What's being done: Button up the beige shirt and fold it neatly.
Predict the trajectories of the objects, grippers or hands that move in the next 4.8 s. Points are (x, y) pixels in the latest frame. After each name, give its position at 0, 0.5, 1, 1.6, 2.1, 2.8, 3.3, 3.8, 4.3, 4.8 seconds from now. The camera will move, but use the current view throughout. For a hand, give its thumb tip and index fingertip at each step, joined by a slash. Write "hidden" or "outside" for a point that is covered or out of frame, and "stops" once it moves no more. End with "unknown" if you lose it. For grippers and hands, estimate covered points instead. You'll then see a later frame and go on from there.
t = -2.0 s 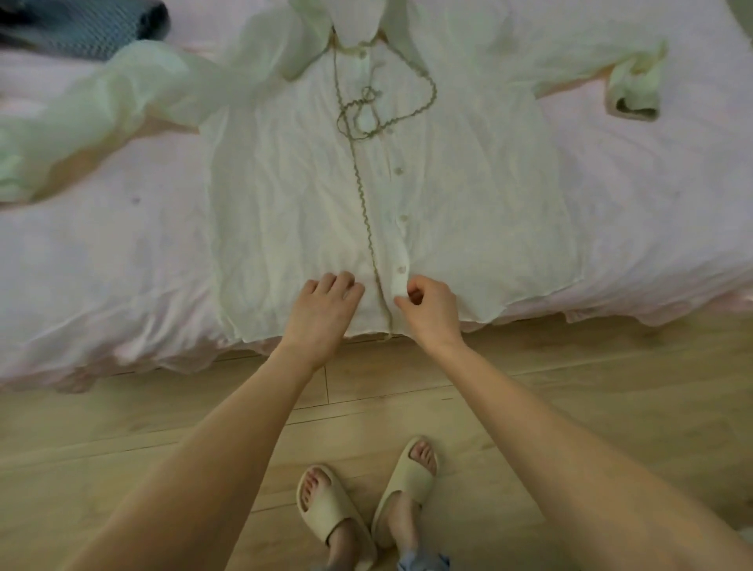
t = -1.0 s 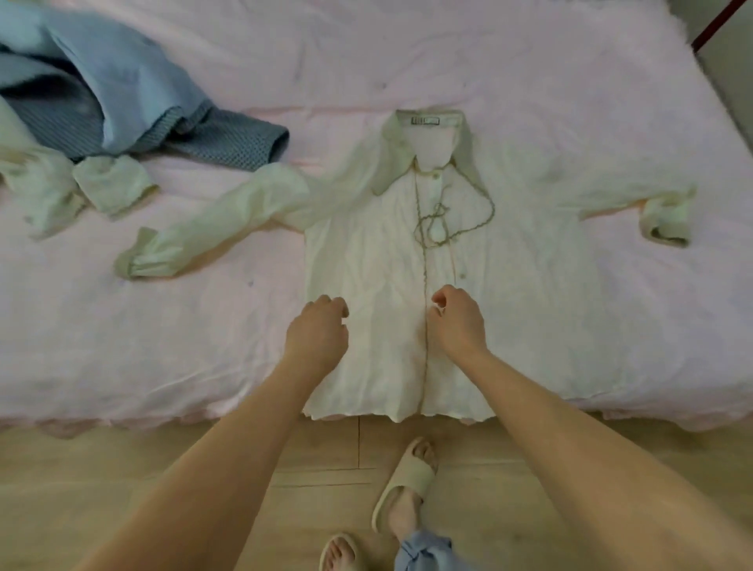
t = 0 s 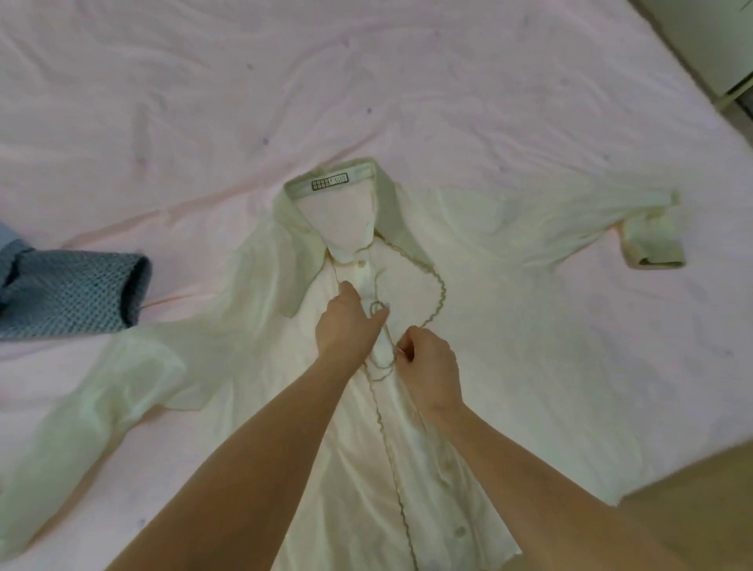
beige button-up shirt: (388, 383) (376, 385) (380, 380) (392, 384) (400, 395) (396, 400) (382, 374) (377, 331) (386, 330) (391, 340)
left hand: (382, 302)/(355, 298) (369, 313)/(389, 311) (367, 305)/(388, 300) (373, 312)/(388, 301) (388, 335)/(407, 332) (383, 334)/(399, 327) (327, 256)/(342, 241) (349, 231)/(336, 214) (342, 224)/(341, 212) (358, 265)/(374, 254)
right hand: (406, 349)/(402, 355) (386, 363)/(399, 379) (400, 397)/(405, 404) (414, 435)/(427, 445) (448, 437)/(449, 444) (440, 453)/(433, 450) (397, 257)/(382, 238) (352, 219)/(346, 217) (367, 249)/(378, 246) (388, 288)/(385, 294)

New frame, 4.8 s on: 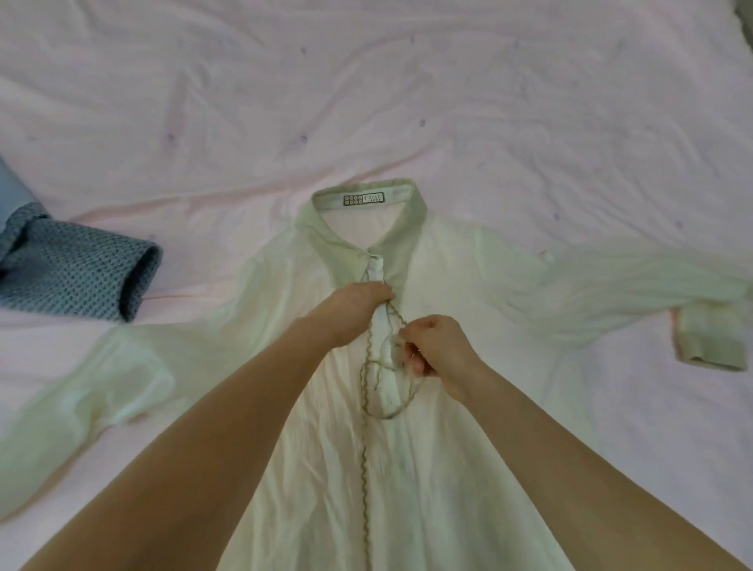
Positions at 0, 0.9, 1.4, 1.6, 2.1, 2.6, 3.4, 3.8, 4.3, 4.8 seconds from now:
beige button-up shirt: (394, 394) (366, 446) (375, 476) (379, 491) outside outside (425, 479) (422, 404) (590, 355) (594, 355)
left hand: (375, 298)/(395, 287) (360, 375)/(362, 395) (373, 397)/(388, 417) (379, 392)/(394, 410) (401, 493)/(401, 516) (320, 512)/(339, 537) (414, 398)/(404, 369) (625, 349)/(619, 322) outside outside
right hand: (402, 337)/(398, 343) (361, 423)/(361, 424) (356, 461)/(357, 475) (337, 525)/(342, 545) outside outside (586, 426)/(580, 412) (718, 356)/(752, 376) outside outside

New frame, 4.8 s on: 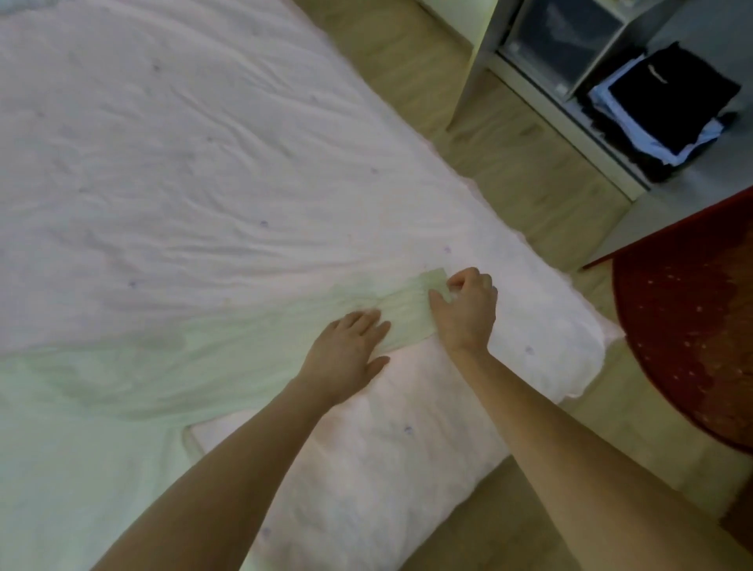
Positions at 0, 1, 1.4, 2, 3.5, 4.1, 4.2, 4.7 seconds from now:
beige button-up shirt: (106, 459) (93, 444) outside outside outside outside outside outside
left hand: (386, 358)/(388, 319) (375, 236)/(394, 280) (81, 289)/(120, 275) outside (53, 379)/(55, 373) (45, 377)/(50, 375) (47, 383)/(44, 370) (51, 486)/(36, 429)
right hand: (433, 292)/(450, 285) (399, 256)/(408, 254) (165, 273)/(95, 239) outside (134, 321)/(127, 313) (122, 356)/(104, 337) (108, 347)/(102, 346) (100, 441)/(102, 385)

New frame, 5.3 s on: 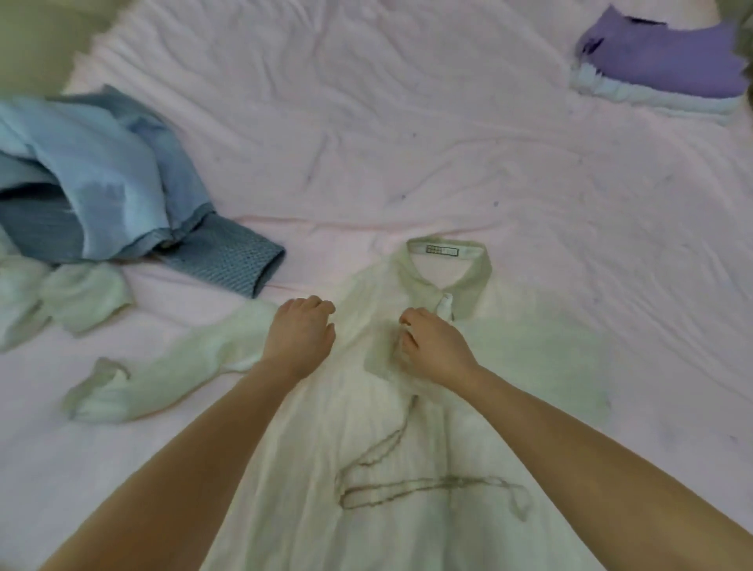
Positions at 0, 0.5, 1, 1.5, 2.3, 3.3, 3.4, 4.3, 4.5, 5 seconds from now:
beige button-up shirt: (424, 418) (366, 408) (238, 436) (202, 505) (342, 517) (341, 503) (338, 502) (421, 427) (432, 428) (434, 421)
left hand: (331, 320)/(333, 305) (131, 398)/(137, 366) (56, 286)/(69, 289) (74, 217)/(82, 215) (278, 238)/(300, 240) (266, 216)/(273, 210) (287, 219)/(291, 208) (383, 330)/(408, 296) (395, 325)/(396, 312) (401, 310)/(395, 310)
right hand: (405, 326)/(405, 324) (217, 331)/(216, 329) outside/(36, 290) (0, 201)/(16, 222) (267, 225)/(272, 254) (295, 257)/(301, 246) (280, 222)/(316, 247) (504, 308)/(505, 313) (517, 335)/(509, 328) (508, 336)/(534, 342)

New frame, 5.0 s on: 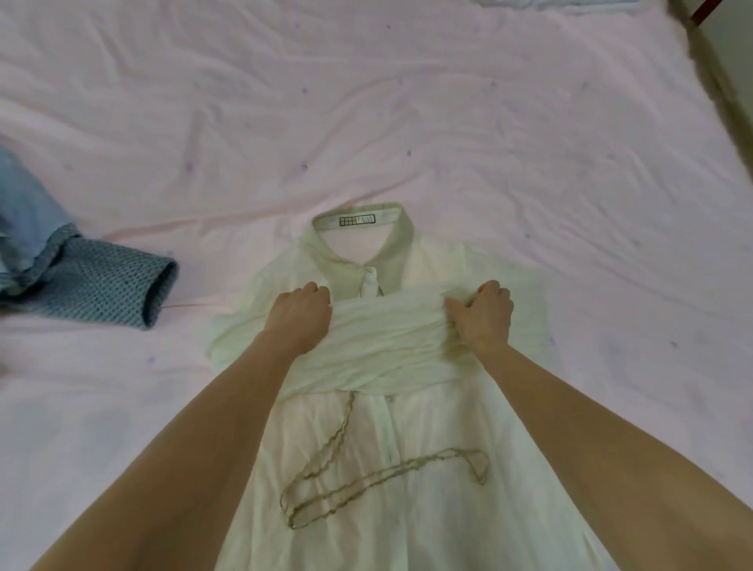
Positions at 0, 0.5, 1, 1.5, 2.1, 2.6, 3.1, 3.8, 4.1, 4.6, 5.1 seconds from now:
beige button-up shirt: (388, 406) (386, 404) (394, 410) (382, 428) (342, 415) (337, 404) (339, 409) (333, 419) (339, 421) (355, 410) (368, 403)
left hand: (325, 300)/(321, 300) (335, 317)/(323, 315) (336, 317)/(326, 316) (253, 328)/(277, 320) (228, 305)/(205, 305) (208, 265)/(211, 271) (207, 282)/(207, 294) (179, 286)/(189, 285) (202, 293)/(209, 292) (291, 330)/(303, 297) (266, 288)/(269, 284)
right hand: (448, 299)/(476, 298) (435, 315)/(442, 318) (491, 352)/(505, 316) (373, 353)/(387, 335) (274, 288)/(272, 299) (235, 284)/(246, 294) (248, 321)/(256, 331) (209, 397)/(196, 382) (192, 405)/(186, 391) (386, 347)/(394, 329) (380, 284)/(396, 284)

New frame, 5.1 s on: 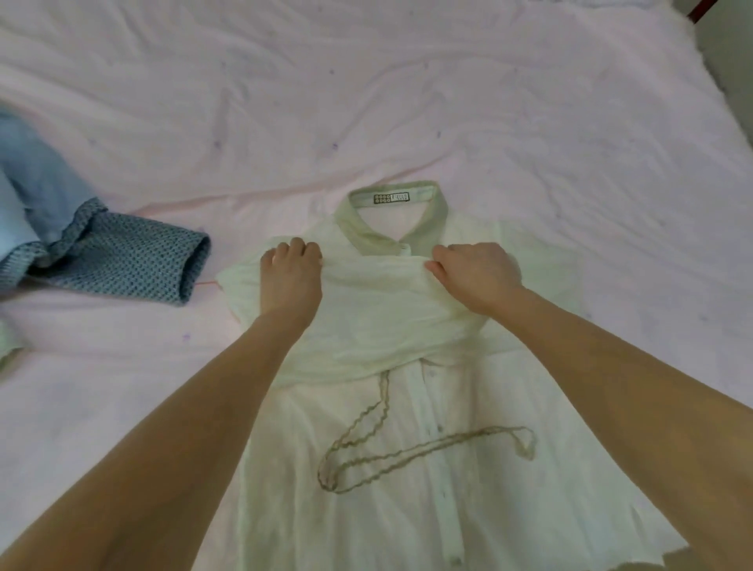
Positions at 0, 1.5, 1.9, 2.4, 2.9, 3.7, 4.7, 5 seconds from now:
beige button-up shirt: (418, 377) (427, 366) (425, 373) (441, 435) (435, 428) (443, 444) (434, 303) (419, 289)
left hand: (308, 262)/(309, 259) (411, 299)/(387, 257) (425, 304)/(396, 252) (371, 558)/(359, 545) outside outside (388, 204)/(365, 205) (381, 207)/(354, 182)
right hand: (429, 255)/(442, 256) (435, 288)/(436, 256) (437, 287)/(441, 251) (548, 521)/(544, 512) (533, 567)/(532, 558) (572, 570)/(585, 560) (547, 199)/(544, 175) (503, 185)/(495, 170)

